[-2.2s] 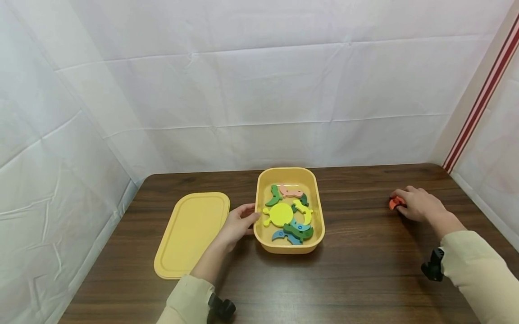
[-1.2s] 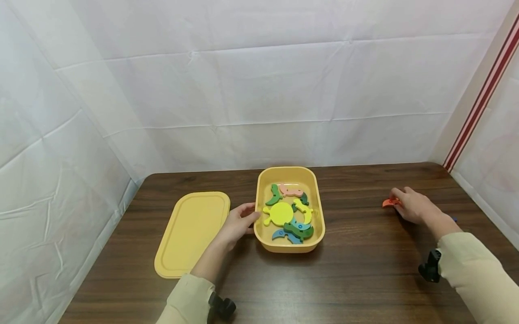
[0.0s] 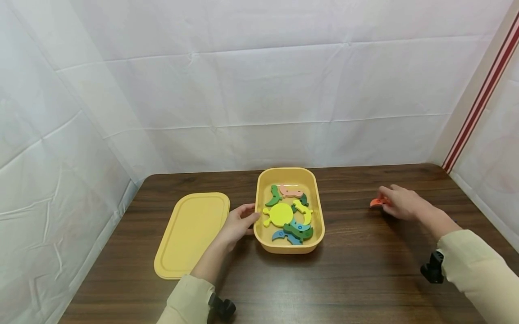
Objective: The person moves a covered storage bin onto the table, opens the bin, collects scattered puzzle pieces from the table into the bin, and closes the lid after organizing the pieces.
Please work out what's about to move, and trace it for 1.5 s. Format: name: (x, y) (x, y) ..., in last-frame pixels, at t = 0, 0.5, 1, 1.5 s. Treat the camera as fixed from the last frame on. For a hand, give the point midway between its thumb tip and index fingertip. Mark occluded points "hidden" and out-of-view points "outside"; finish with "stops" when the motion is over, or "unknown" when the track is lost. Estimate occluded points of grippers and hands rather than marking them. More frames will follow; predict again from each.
orange puzzle piece: (379, 202) (371, 200) (361, 193) (350, 188)
right hand: (371, 201) (362, 200) (353, 193) (342, 189)

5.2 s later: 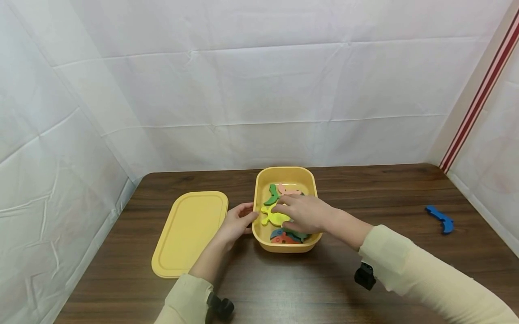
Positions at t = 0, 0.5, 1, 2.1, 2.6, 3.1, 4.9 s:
right hand: (272, 217) (285, 215) (300, 216) (344, 208) (372, 197) (390, 194) (424, 211)

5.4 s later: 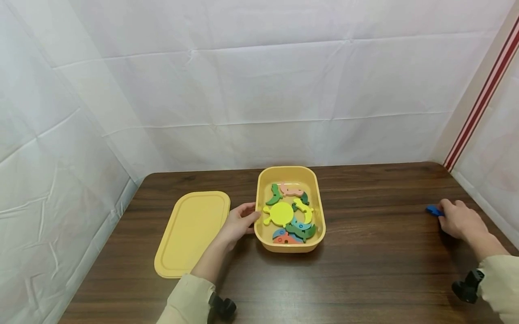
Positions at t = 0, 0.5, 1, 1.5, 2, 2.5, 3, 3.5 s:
dark blue puzzle piece: (436, 212) (433, 208) (419, 205) (401, 203) (383, 203) (367, 205) (351, 198) hidden
right hand: (427, 211) (424, 207) (411, 203) (392, 201) (375, 201) (359, 203) (344, 195) unknown

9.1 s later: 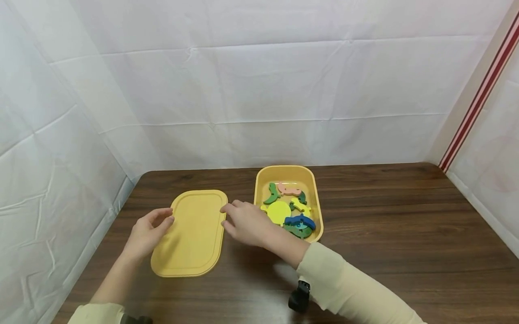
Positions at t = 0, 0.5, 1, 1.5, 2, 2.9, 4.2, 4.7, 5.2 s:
yellow bin lid: (191, 232) (191, 232) (191, 232) (191, 232) (191, 233) (188, 233) (184, 223) (192, 215) (207, 212)
left hand: (173, 210) (164, 214) (163, 219) unknown
right hand: (219, 215) (217, 221) (217, 225) (216, 228) (213, 226) (216, 224) (215, 208) (223, 198) (237, 197)

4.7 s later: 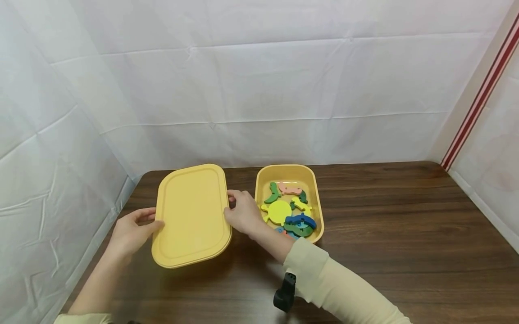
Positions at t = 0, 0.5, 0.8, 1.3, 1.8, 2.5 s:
yellow bin lid: (192, 215) (207, 211) (215, 209) (230, 205) (245, 201) hidden
left hand: (162, 212) (174, 207) (182, 204) (198, 199) (212, 196) unknown
right hand: (224, 198) (238, 197) (246, 195) (260, 193) (273, 191) unknown

